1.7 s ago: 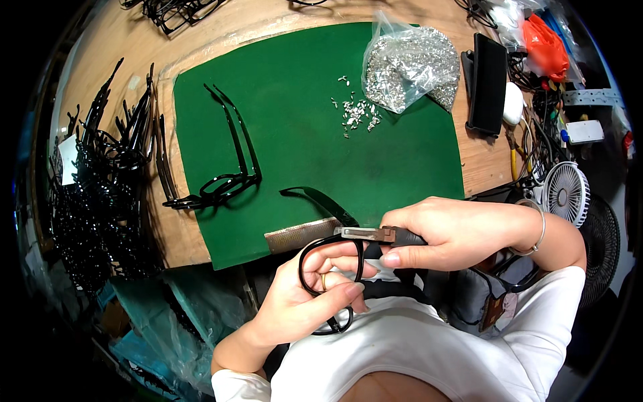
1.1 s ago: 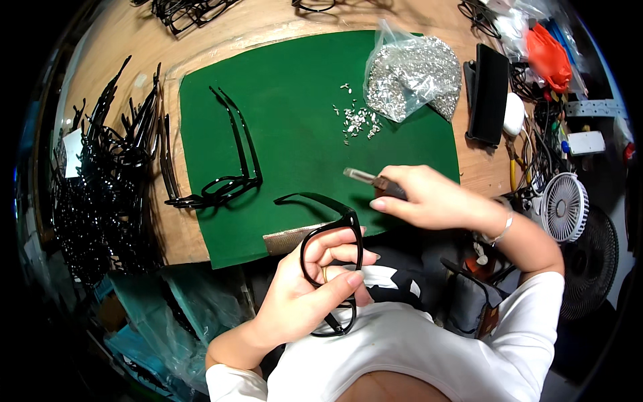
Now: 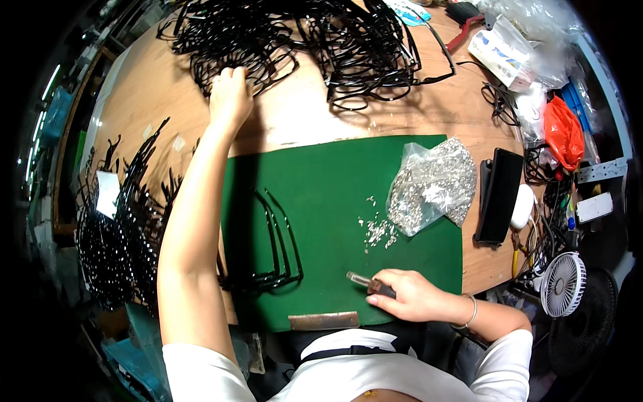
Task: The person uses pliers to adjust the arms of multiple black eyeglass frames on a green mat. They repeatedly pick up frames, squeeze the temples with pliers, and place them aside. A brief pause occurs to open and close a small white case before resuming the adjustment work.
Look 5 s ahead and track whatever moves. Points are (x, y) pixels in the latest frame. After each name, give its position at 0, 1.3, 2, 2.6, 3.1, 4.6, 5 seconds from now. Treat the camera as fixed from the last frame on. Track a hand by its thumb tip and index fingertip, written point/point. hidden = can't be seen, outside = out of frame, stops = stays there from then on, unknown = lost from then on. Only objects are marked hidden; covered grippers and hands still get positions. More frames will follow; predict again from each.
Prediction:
metal pliers with dark handles: (375, 285) (375, 252) (419, 311) (415, 301) (391, 348) (366, 250) (411, 299)
black eyeglass frame: (251, 74) (306, 296) (342, 266) (372, 264) (349, 278) (340, 341) (361, 330)
left hand: (250, 85)/(244, 73) (339, 364)/(277, 303) (380, 329)/(334, 286) (394, 342)/(352, 273) (367, 356)/(330, 284) (342, 371)/(350, 368) (372, 346)/(361, 308)
right hand: (369, 300)/(375, 288) (382, 263)/(383, 252) (387, 326)/(391, 318) (392, 334)/(391, 328) (389, 371)/(396, 354) (376, 263)/(380, 255) (384, 314)/(388, 309)

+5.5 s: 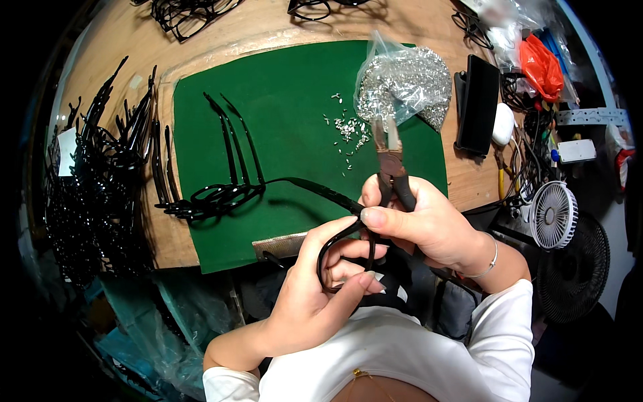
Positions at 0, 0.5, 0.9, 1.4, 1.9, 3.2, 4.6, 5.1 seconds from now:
metal pliers with dark handles: (392, 167) (395, 173) (390, 250) (378, 250) (383, 212) (374, 192) (344, 179) (391, 197)
black eyeglass frame: (344, 251) (346, 265) (321, 279) (323, 283) (318, 274) (239, 201) stops
black eyeglass frame: hidden hidden hidden hidden hidden (225, 17) (251, 195) (272, 166)
left hand: (364, 278)/(353, 214) (365, 286)/(356, 220) (334, 302)/(342, 249) (335, 298)/(344, 252) (333, 290)/(338, 239) (205, 24)/(197, 26) (322, 264)/(223, 204) (352, 236)/(266, 179)
right hand: (370, 209)/(371, 216) (369, 218)/(368, 221) (380, 272)/(384, 266) (374, 273)/(389, 257) (375, 239)/(381, 222) (363, 214)/(365, 201) (357, 187)/(362, 178) (346, 228)/(352, 216)

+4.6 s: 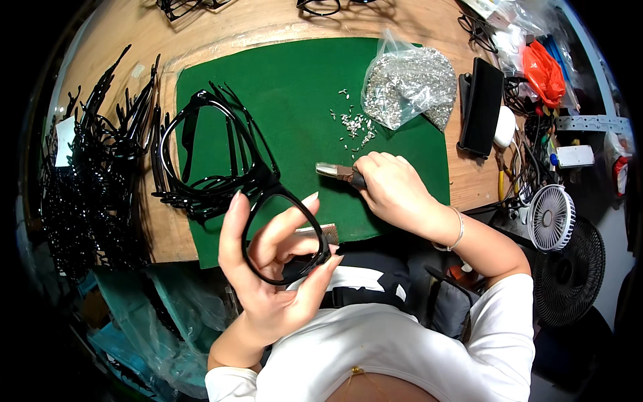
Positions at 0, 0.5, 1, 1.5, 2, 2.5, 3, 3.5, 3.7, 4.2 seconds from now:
metal pliers with dark handles: (348, 175) (400, 193) (408, 189) (379, 259) (391, 216) (362, 181) (331, 166) (383, 195) (370, 165) (394, 238)
black eyeglass frame: (259, 187) (281, 158) (337, 141) (314, 166) (309, 151) (206, 249) (305, 249) (325, 237) (326, 243) (315, 275)
left hand: (329, 259)/(231, 195) (359, 232)/(278, 170) (380, 255)/(307, 145) (347, 268)/(289, 168) (345, 255)/(284, 155) (293, 334)/(183, 228) (319, 291)/(325, 284) (352, 257)/(324, 211) (346, 268)/(329, 216) (332, 305)/(331, 242)
right hand: (360, 184)/(366, 174) (355, 223)/(360, 211) (389, 245)/(378, 233) (380, 284)/(389, 267) (382, 252)/(375, 213) (362, 199)/(365, 171) (348, 180)/(350, 168) (340, 213)/(347, 206) (339, 206)/(344, 212) (377, 270)/(378, 258)

